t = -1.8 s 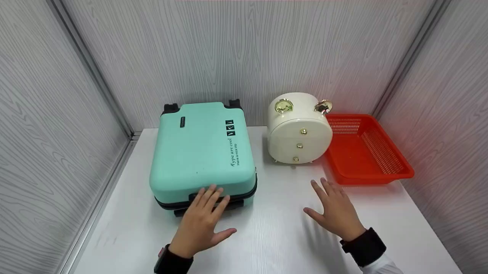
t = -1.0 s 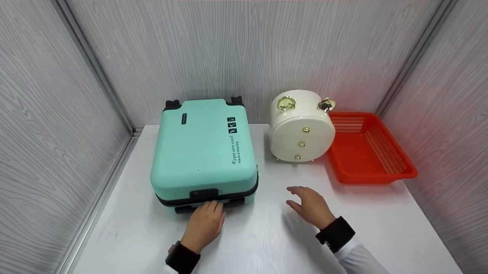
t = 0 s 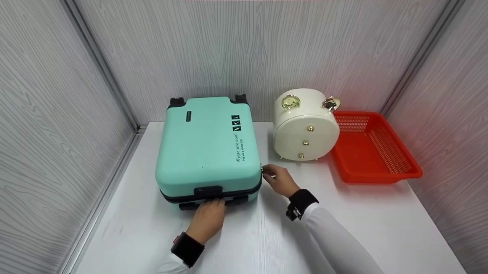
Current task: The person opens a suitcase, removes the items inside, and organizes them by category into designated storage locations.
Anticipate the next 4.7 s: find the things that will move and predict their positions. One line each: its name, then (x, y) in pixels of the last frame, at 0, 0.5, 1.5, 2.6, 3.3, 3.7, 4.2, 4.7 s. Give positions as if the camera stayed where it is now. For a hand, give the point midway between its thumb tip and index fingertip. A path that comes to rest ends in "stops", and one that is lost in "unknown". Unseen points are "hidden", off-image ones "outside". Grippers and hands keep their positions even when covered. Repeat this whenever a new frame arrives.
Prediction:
left hand: (221, 203) (224, 204) (230, 210) (231, 208) (237, 208) (234, 208) (210, 214) (167, 213)
right hand: (259, 169) (259, 169) (273, 185) (243, 209) (235, 171) stops

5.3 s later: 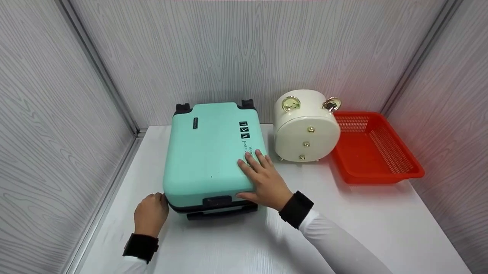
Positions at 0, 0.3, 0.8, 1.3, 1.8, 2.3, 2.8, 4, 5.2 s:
left hand: (162, 197) (159, 187) (166, 164) (171, 169) (177, 182) (187, 188) (162, 145) (146, 149) (157, 176)
right hand: (235, 175) (237, 176) (254, 178) (255, 184) (261, 174) (271, 170) (257, 197) (247, 201) (265, 174)

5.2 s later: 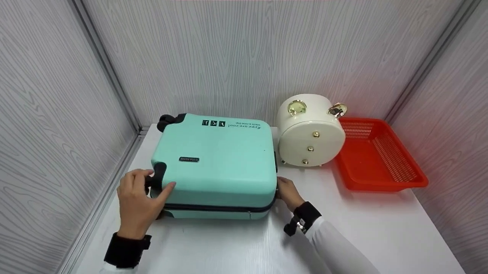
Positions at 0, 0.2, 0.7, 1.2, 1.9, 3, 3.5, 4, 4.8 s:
left hand: (160, 175) (163, 177) (166, 178) (170, 178) (180, 180) (180, 185) (179, 184) (178, 182) (189, 197)
right hand: (267, 177) (271, 179) (264, 184) (265, 171) (264, 180) (220, 207) (239, 192) (263, 174) (262, 164)

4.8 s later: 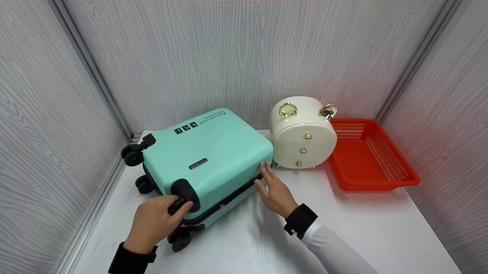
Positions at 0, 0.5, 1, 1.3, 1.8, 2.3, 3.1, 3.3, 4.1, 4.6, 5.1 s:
mint green suitcase: (206, 164) (201, 172) (202, 173) (202, 173) (203, 171) (204, 164) (210, 163) stops
left hand: (181, 205) (208, 216) (172, 185) (136, 163) (130, 167) (148, 176) (160, 179) (167, 178) (184, 173) stops
right hand: (255, 168) (254, 154) (239, 178) (224, 197) (225, 192) (246, 168) (262, 160) (257, 159) (262, 172) (260, 197) (230, 208)

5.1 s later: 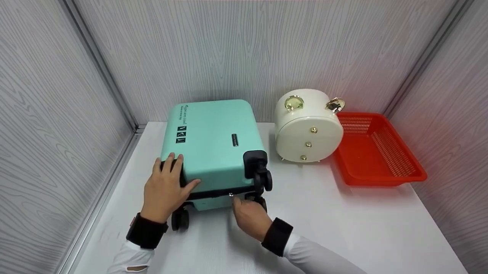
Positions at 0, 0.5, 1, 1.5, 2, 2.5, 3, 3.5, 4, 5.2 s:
left hand: (187, 165) (187, 166) (213, 197) (211, 201) (210, 203) (181, 208) (160, 207) (154, 193) (144, 171) (203, 175)
right hand: (234, 200) (218, 199) (235, 170) (241, 163) (246, 161) (248, 161) (248, 159) (249, 161) (254, 168) (247, 165)

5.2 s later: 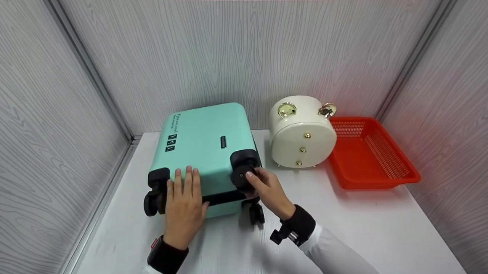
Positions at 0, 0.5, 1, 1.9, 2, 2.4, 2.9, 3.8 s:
mint green suitcase: (204, 161) (197, 159) (193, 160) (177, 161) (175, 161) (171, 165) (170, 170) (172, 177)
left hand: (199, 183) (181, 180) (158, 174) (117, 174) (112, 174) (102, 182) (105, 199) (111, 214)
right hand: (243, 172) (222, 173) (235, 177) (242, 198) (243, 199) (251, 198) stops

